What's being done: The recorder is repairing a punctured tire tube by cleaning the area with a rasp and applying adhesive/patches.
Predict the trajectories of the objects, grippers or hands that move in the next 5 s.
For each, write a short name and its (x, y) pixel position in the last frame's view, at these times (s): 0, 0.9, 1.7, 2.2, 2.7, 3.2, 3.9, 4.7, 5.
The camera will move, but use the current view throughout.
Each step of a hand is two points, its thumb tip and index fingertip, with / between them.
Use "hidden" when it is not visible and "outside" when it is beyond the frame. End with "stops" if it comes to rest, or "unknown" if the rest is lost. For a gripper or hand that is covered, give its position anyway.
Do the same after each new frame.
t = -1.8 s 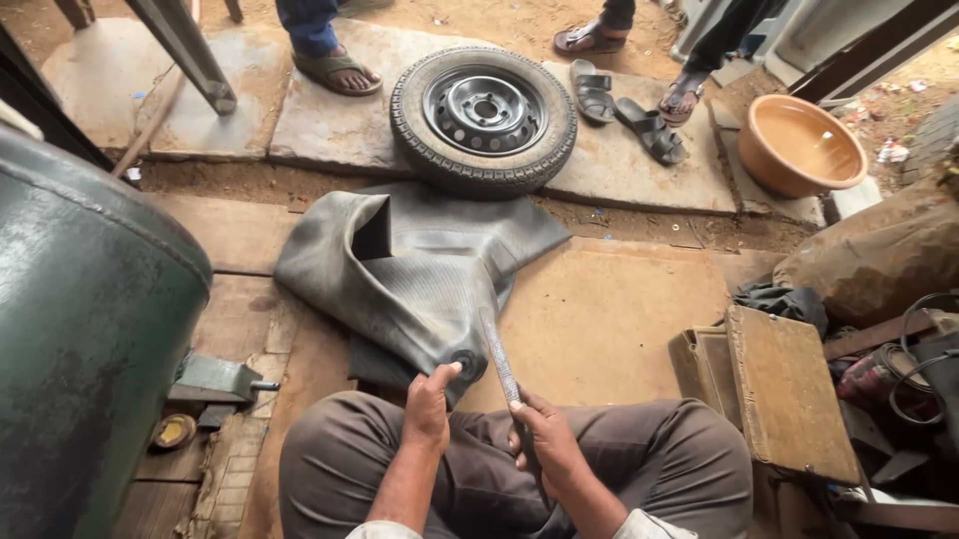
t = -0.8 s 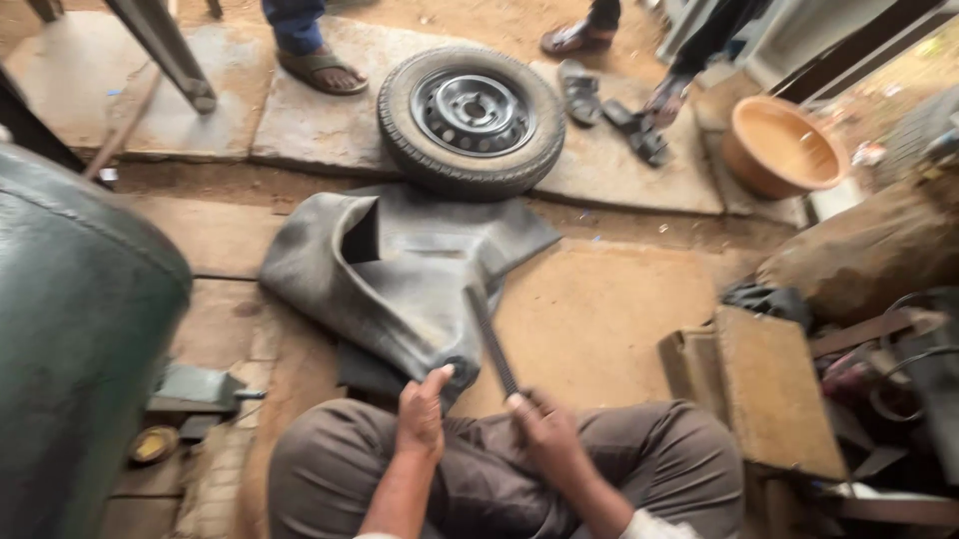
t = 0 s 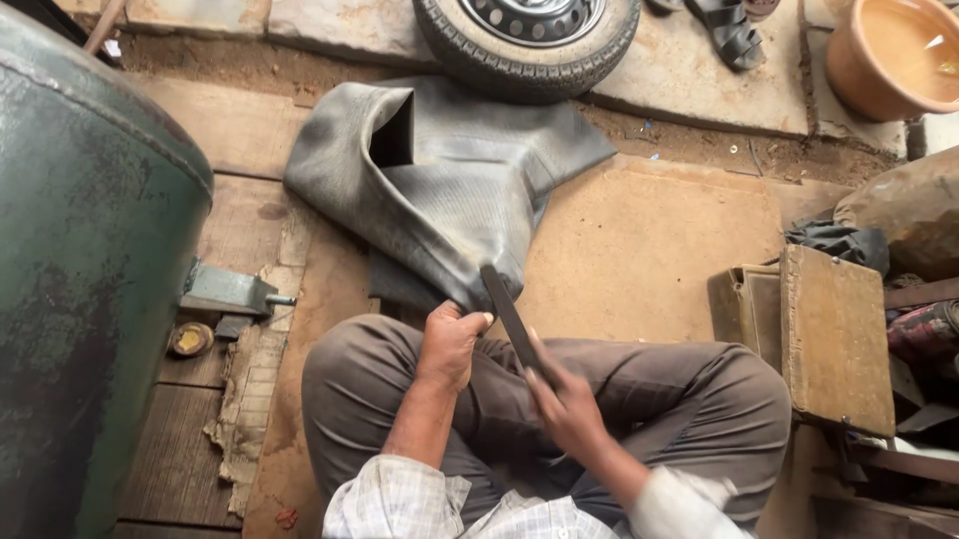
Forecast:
metal rasp: (515, 332) (503, 264) (518, 327) (511, 305) (483, 259) (477, 251) (495, 268) (507, 338) (496, 262)
grey rubber inner tube: (442, 187) (431, 187) (432, 183) (427, 187) stops
right hand: (528, 380)/(530, 335) (517, 317)/(521, 275) (528, 367)/(532, 321) (527, 352)/(528, 308) (499, 309)/(500, 266) (489, 299)/(494, 256) (504, 316)/(512, 273) (512, 387)/(520, 341) (496, 307)/(509, 263)

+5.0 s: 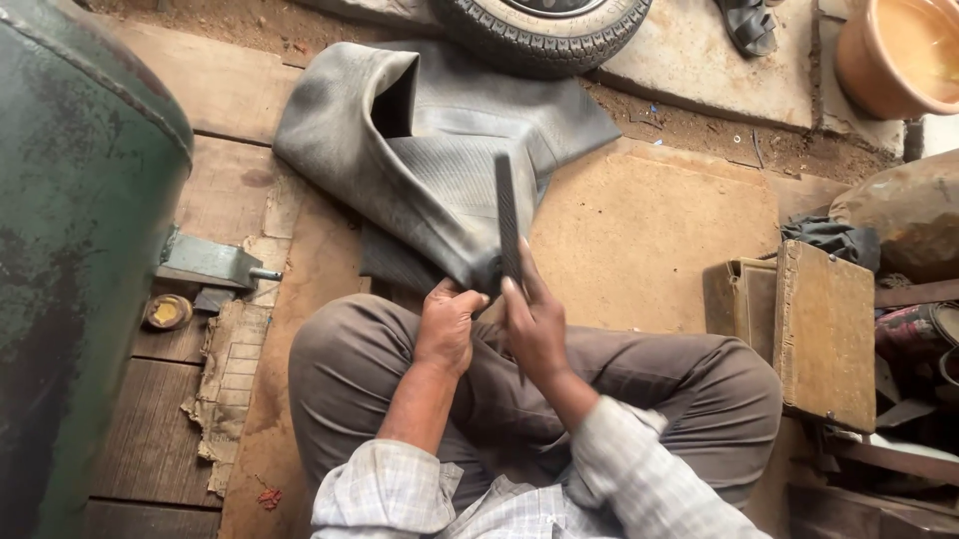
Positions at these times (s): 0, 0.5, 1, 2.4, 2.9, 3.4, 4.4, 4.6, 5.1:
metal rasp: (509, 240) (506, 245) (508, 250) (538, 313) (526, 275) (532, 233) (556, 280) (547, 281) (577, 268)
grey rubber inner tube: (439, 159) (440, 159) (442, 161) (441, 156) (442, 160) (447, 161) (457, 138) (456, 153) (458, 174)
left hand: (484, 293)/(488, 284) (485, 294)/(488, 277) (489, 297)/(493, 278) (492, 299)/(491, 274) (489, 301)/(490, 278) (486, 300)/(490, 268) (468, 246)/(487, 244) (486, 255)/(495, 254) (485, 264)/(491, 265)
right hand: (507, 286)/(523, 241) (501, 286)/(517, 241) (506, 285)/(521, 242) (545, 361)/(554, 317) (533, 321)/(541, 278) (527, 278)/(539, 234) (561, 309)/(553, 307) (552, 315)/(546, 312) (569, 305)/(557, 301)

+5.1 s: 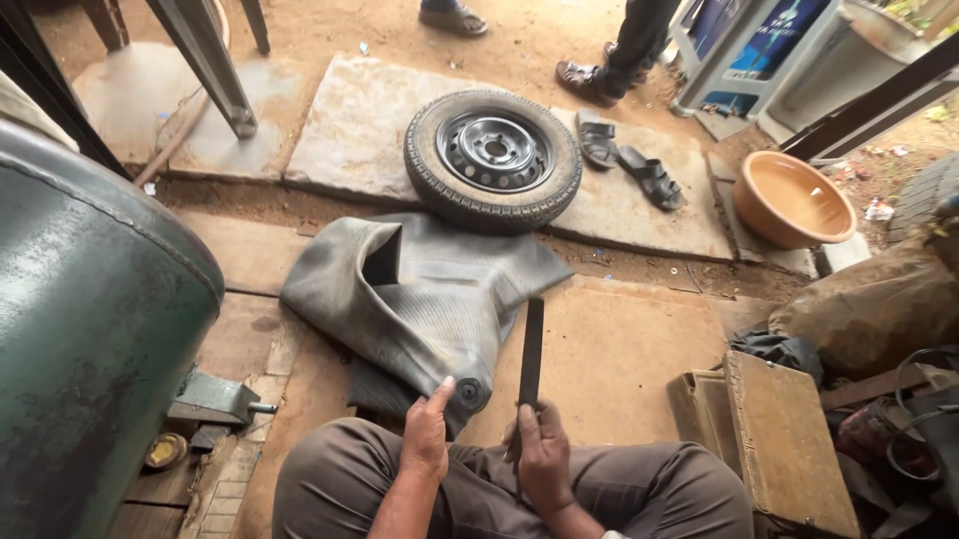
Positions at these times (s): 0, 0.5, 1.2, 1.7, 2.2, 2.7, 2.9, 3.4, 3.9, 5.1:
metal rasp: (530, 374) (506, 414) (512, 438) (495, 396) (481, 356) (469, 346) (495, 409) (484, 384) (474, 355) (478, 365)
grey rubber inner tube: (421, 302) (415, 303) (414, 291) (407, 286) (408, 288) (411, 290) (408, 289) stops
left hand: (449, 378)/(457, 379) (442, 381)/(446, 384) (459, 408)/(462, 391) (459, 407)/(464, 396) (456, 406)/(460, 403) stops
right hand: (527, 409)/(517, 407) (508, 434)/(502, 441) (523, 479)/(529, 431) (510, 436)/(510, 395) (491, 395)/(495, 356) (479, 389)/(484, 350) (505, 443)/(507, 402) (495, 416)/(496, 377) (482, 393)/(487, 352) (490, 401)/(492, 363)

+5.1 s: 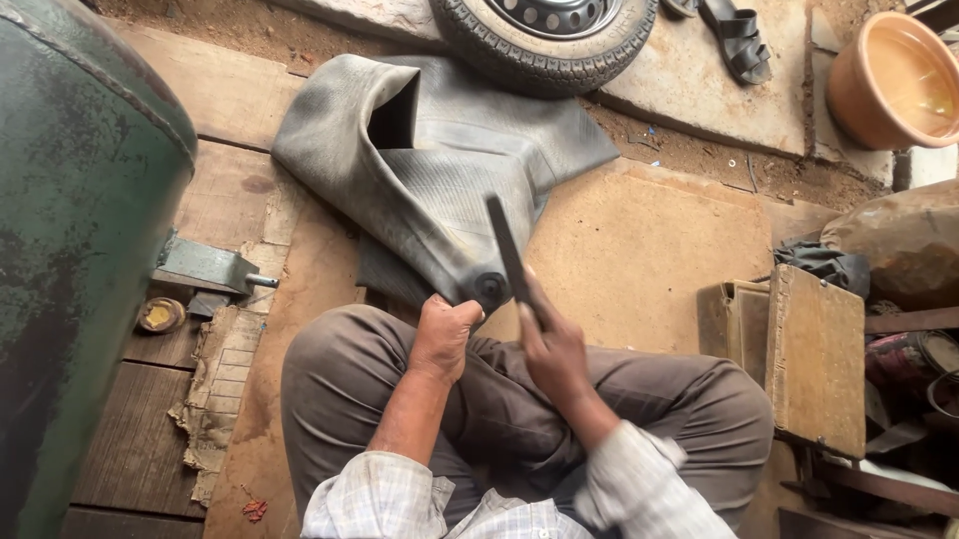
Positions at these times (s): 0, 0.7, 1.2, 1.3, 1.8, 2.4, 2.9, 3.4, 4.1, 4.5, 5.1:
metal rasp: (514, 269) (530, 338) (519, 295) (528, 338) (530, 300) (526, 305) (521, 273) (511, 259) (521, 297) (506, 261) (500, 266)
right hand: (523, 310)/(530, 269) (538, 372)/(544, 329) (532, 338)/(537, 296) (537, 373)/(541, 330) (538, 337)/(546, 297) (534, 347)/(541, 303) (527, 312)/(536, 271) (514, 294)/(524, 253) (527, 332)/(534, 292) (511, 298)/(519, 256) (505, 306)/(512, 263)

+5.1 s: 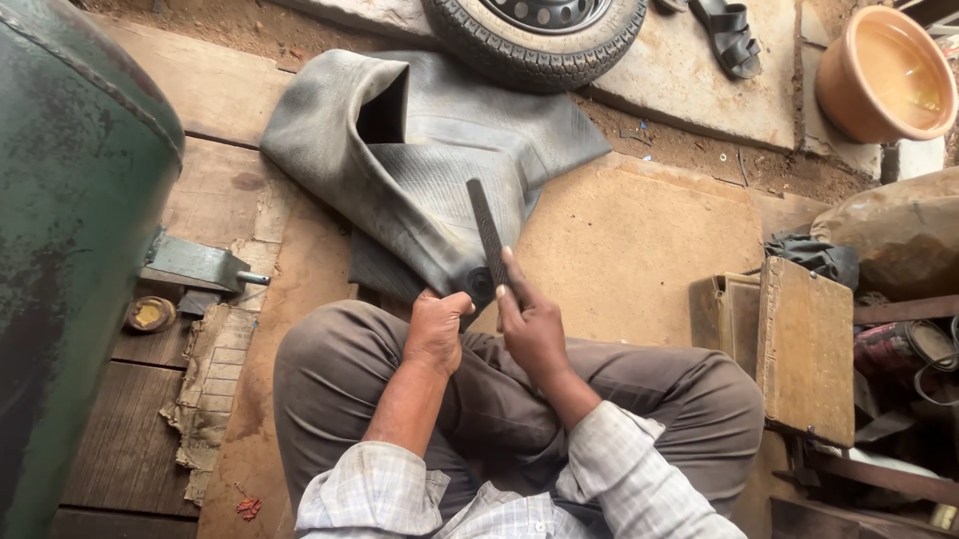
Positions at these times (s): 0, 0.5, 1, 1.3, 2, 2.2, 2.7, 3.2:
metal rasp: (494, 253) (493, 249) (505, 279) (537, 250) (549, 282) (549, 283) (550, 309) (524, 229)
grey rubber inner tube: (430, 166) (431, 167) (437, 173) (438, 167) (442, 142) (448, 145) (455, 181) (447, 182)
left hand: (471, 303)/(471, 283) (470, 301)/(472, 287) (472, 309)/(476, 291) (470, 299)/(478, 279) (447, 248)/(463, 248) (449, 247)/(466, 251) (440, 261)/(454, 259) (442, 264)/(449, 271)
right hand: (500, 293)/(506, 250) (499, 289)/(506, 247) (511, 320)/(517, 276) (540, 281)/(550, 246) (551, 294)/(540, 294) (549, 295)/(539, 291) (544, 316)/(538, 305) (531, 249)/(525, 193)

